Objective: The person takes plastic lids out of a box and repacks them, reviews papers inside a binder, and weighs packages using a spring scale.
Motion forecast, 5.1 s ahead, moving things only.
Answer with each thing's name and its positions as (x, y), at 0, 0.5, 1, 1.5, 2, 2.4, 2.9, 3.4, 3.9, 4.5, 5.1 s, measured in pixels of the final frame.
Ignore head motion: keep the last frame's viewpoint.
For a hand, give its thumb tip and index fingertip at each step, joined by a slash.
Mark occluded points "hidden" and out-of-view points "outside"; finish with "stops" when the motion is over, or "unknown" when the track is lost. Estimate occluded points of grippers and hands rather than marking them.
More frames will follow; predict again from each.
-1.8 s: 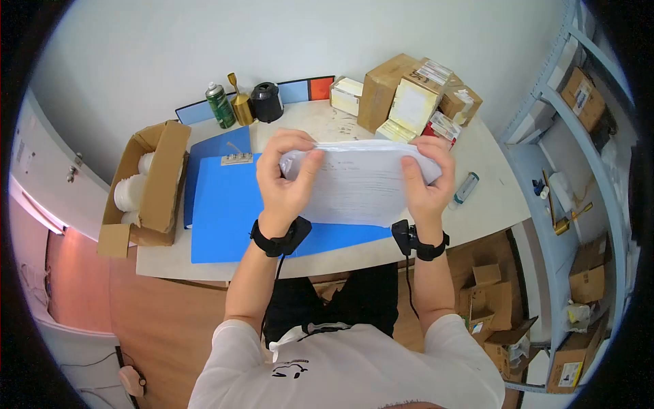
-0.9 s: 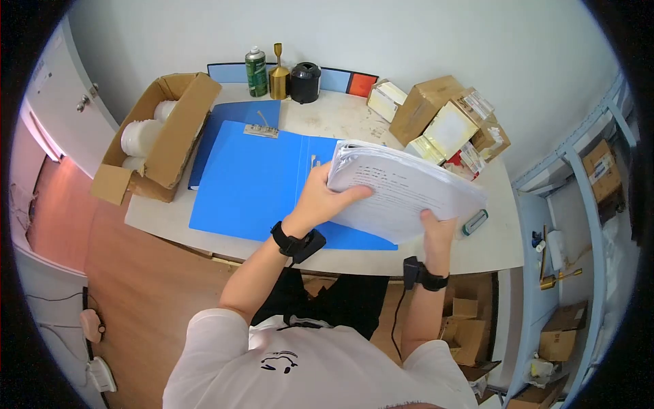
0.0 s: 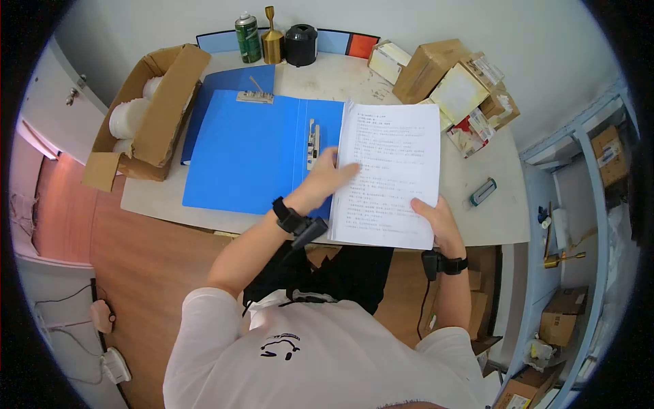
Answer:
stack of printed papers: (388, 174) (368, 181) (364, 166) (363, 163) (358, 155) stops
bright blue binder: (298, 155) (298, 155) (298, 155) (298, 155) (298, 155) (298, 155) (298, 155) (298, 155) (298, 155) (293, 153) (305, 141)
left hand: (359, 162)/(354, 154) (315, 154)/(316, 124) (317, 156)/(316, 127) (320, 150)/(314, 126) (322, 153)/(314, 127) (320, 148)/(314, 121) (307, 135)/(312, 119) (303, 134)/(306, 121) (304, 133)/(308, 122) (233, 154)/(224, 135) (285, 217)/(281, 156)
right hand: (413, 200)/(409, 188) (396, 202)/(389, 193) (391, 181)/(386, 176) (391, 178)/(386, 171) (384, 165)/(379, 159) (382, 172)/(378, 164) (343, 140)/(344, 127) (308, 150)/(310, 150) (305, 172)/(309, 172) (383, 208)/(401, 186) (391, 212)/(401, 196)

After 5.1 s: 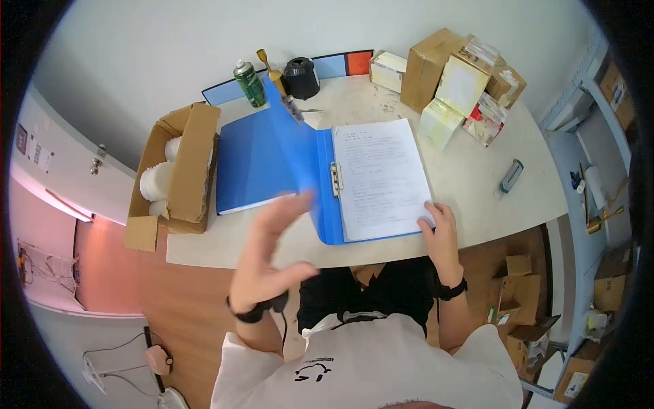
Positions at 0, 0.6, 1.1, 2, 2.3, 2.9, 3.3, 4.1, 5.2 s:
bright blue binder: (322, 179) (380, 176) (364, 216) (254, 154) stops
cardboard parcel with shipping labels: (467, 77) (467, 77) (467, 77) (467, 77) (467, 77) (482, 58) (326, 160) (326, 163) (331, 123)
teal spring scale: (511, 176) (511, 176) (511, 176) (511, 176) (511, 176) (511, 176) (511, 176) (512, 163) (399, 113)
left hand: (315, 253)/(300, 201) (352, 217)/(338, 188) (325, 266)/(316, 235) (290, 228)/(285, 209) (337, 226)/(337, 209) (375, 245)/(375, 220) (311, 197)/(327, 176) (283, 175)/(300, 158) (288, 131)/(310, 117)
right hand: (423, 222)/(429, 204) (415, 221)/(434, 196) (401, 276)/(414, 252) (333, 158)/(338, 143) (454, 71)/(487, 61) (499, 44)/(521, 42) (407, 176)/(419, 146) (504, 163)/(519, 163) (387, 92)/(373, 72)

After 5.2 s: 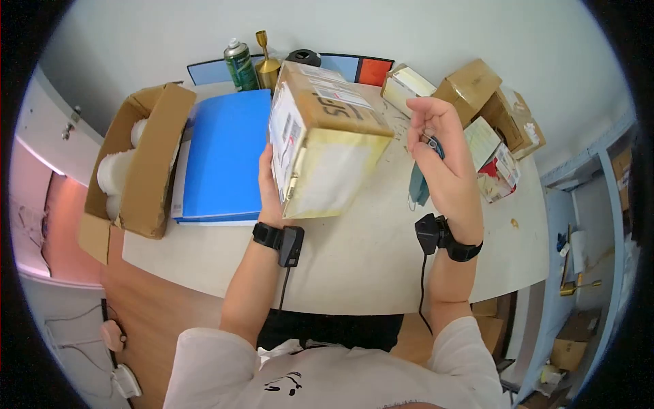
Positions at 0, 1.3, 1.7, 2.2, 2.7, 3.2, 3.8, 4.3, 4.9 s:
cardboard parcel with shipping labels: (325, 141) (312, 142) (314, 147) (330, 150) (334, 148) (326, 129) (326, 126) (316, 121) (331, 125)
teal spring scale: (423, 174) (370, 212) (374, 206) (366, 214) (369, 212) (373, 207) (374, 205) (375, 200) (380, 201)
left hand: (270, 146)/(301, 132) (279, 152)/(306, 140) (280, 150)/(309, 138) (288, 149)/(318, 140) (289, 146)/(316, 136) (291, 149)/(311, 130) (302, 150)/(316, 139) (318, 161)/(278, 135) (330, 178)/(302, 139)
right hand: (417, 141)/(406, 108) (384, 170)/(381, 160) (392, 164)/(391, 148) (379, 174)/(382, 146) (385, 166)/(384, 147) (393, 168)/(395, 145) (398, 164)/(399, 144) (398, 155)/(405, 146) (408, 156)/(407, 147)

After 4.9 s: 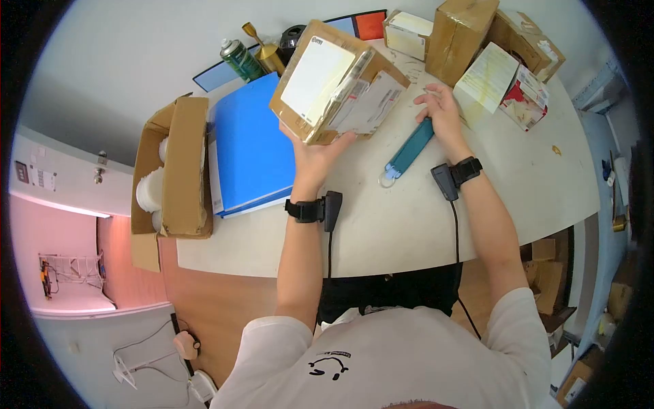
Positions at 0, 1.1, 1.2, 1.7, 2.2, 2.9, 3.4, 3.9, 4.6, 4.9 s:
cardboard parcel with shipping labels: (337, 84) (325, 93) (329, 96) (350, 110) (355, 112) (361, 128) (358, 128) stops
teal spring scale: (411, 148) (405, 152) (406, 153) (433, 149) (423, 151) (425, 168) (421, 162) (417, 178) (425, 172) (429, 170)
left hand: (352, 135)/(315, 106) (338, 137)/(317, 114) (340, 138)/(318, 114) (347, 141)/(300, 104) (308, 120)/(320, 112) (320, 123)/(337, 121) (322, 126)/(332, 116) (326, 128)/(327, 120) (321, 125)/(325, 118) (319, 124)/(326, 117)
right hand: (428, 96)/(425, 88) (423, 98)/(413, 80) (423, 98)/(411, 81) (435, 87)/(420, 86) (422, 94)/(410, 96) (419, 113)/(418, 123) (393, 168)/(393, 159) (391, 171)/(389, 163) (394, 164)/(399, 162) (406, 164)/(413, 158)

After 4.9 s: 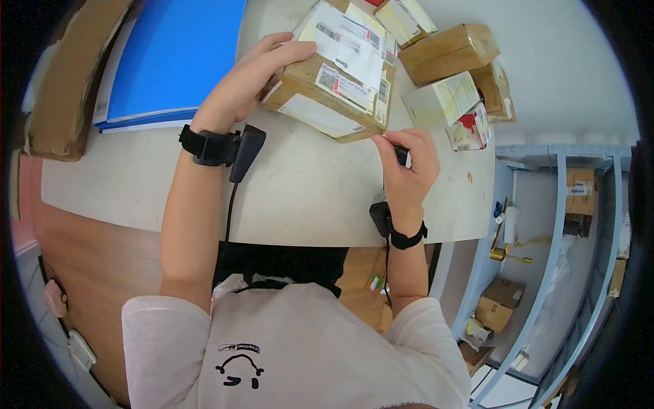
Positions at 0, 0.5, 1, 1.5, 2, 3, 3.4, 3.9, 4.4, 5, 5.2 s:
cardboard parcel with shipping labels: (332, 72) (338, 69) (340, 68) (343, 69) (344, 56) (337, 40) (347, 51) (427, 133) (411, 107) (556, 266) (564, 272)
teal spring scale: (402, 155) (395, 163) (370, 181) (385, 206) (419, 179) (484, 156) (551, 177) (626, 132) hidden hidden hidden
left hand: (308, 45)/(295, 42) (311, 45)/(296, 42) (305, 42)/(297, 44) (301, 36)/(307, 44) (297, 26)/(311, 37) (270, 18)/(307, 25) (279, 20)/(317, 34) (307, 41)/(339, 66) (283, 33)/(320, 42) (276, 40)/(304, 39) (298, 38)/(329, 50)
right hand: (376, 138)/(391, 135) (376, 149)/(383, 151) (366, 141)/(369, 148) (378, 167)/(377, 158) (408, 207)/(423, 166) (488, 215)/(509, 181) (576, 211)/(577, 194) unknown

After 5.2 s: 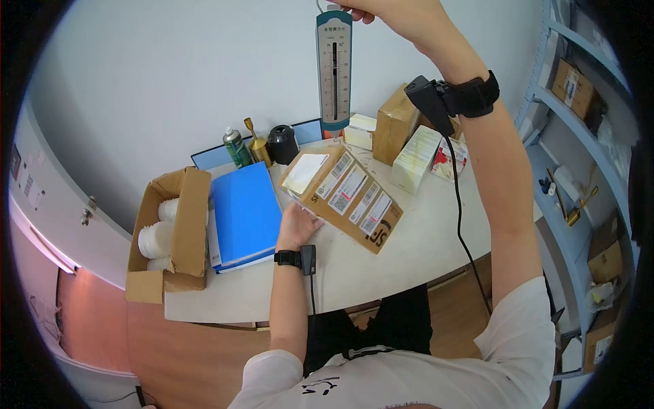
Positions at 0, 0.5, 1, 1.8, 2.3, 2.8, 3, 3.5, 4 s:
cardboard parcel with shipping labels: (342, 196) (352, 202) (356, 199) (345, 190) (344, 189) (344, 190) (343, 191) (342, 189) (337, 178)
teal spring scale: (334, 71) (348, 67) (355, 70) (352, 69) (354, 68) (355, 69) (355, 70) (355, 70) (353, 63)
right hand: outside outside outside stops

